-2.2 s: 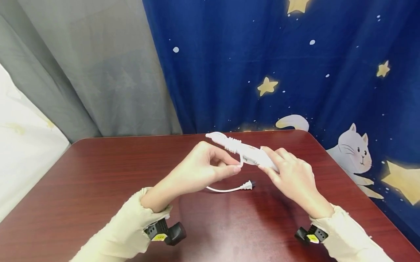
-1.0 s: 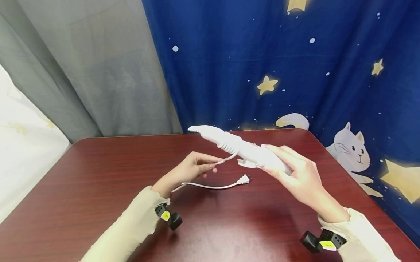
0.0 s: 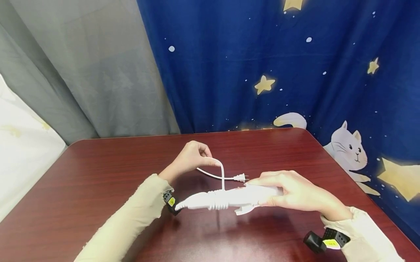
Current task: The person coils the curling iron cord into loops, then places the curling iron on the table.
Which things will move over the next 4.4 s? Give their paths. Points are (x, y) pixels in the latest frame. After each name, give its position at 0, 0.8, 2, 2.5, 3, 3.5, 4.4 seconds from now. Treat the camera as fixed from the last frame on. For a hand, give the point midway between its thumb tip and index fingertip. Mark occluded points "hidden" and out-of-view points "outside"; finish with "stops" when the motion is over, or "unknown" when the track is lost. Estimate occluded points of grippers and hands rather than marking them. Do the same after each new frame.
white curling iron with cord: (232, 198) (233, 212) (242, 175) (239, 171) (242, 144) (245, 141) (229, 178)
left hand: (211, 163) (205, 155) (209, 160) (225, 167) (228, 177) (211, 173) (203, 169)
right hand: (250, 195) (246, 207) (254, 177) (246, 172) (254, 153) (259, 152) (246, 179)

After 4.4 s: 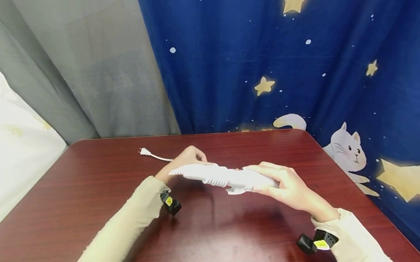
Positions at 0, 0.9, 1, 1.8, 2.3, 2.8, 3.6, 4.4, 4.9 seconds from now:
white curling iron with cord: (229, 178) (223, 205) (223, 205) (223, 185) (233, 166) (245, 144) (249, 136) (232, 170) (224, 187)
left hand: (203, 169) (202, 157) (203, 155) (212, 161) (224, 169) (220, 167) (202, 176) (199, 166) (206, 156)
right hand: (246, 179) (236, 201) (235, 200) (236, 186) (242, 168) (258, 152) (262, 147) (250, 174) (244, 188)

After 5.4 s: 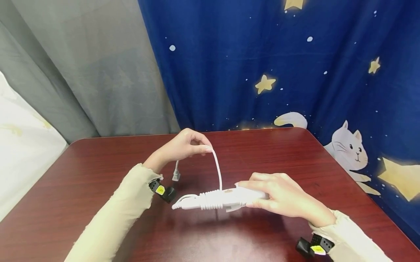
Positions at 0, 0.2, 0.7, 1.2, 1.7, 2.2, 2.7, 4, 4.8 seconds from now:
white curling iron with cord: (224, 199) (225, 193) (234, 171) (242, 147) (248, 140) (240, 149) (231, 174) (229, 182) (240, 150)
left hand: (208, 152) (211, 155) (219, 165) (222, 172) (216, 179) (209, 171) (212, 162) (220, 171) (220, 181)
right hand: (237, 196) (238, 192) (243, 174) (255, 157) (265, 152) (261, 160) (251, 178) (239, 183) (254, 158)

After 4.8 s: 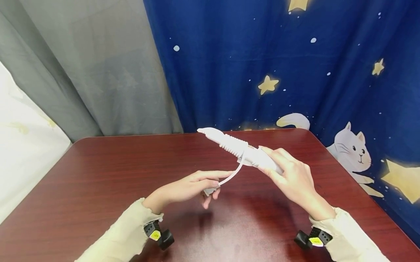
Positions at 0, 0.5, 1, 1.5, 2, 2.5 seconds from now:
white curling iron with cord: (243, 151) (238, 161) (231, 177) (225, 204) (220, 194) (217, 180)
left hand: (223, 181) (215, 183) (212, 177) (215, 190) (209, 186) (206, 172)
right hand: (257, 159) (254, 167) (248, 180) (242, 200) (231, 192) (228, 179)

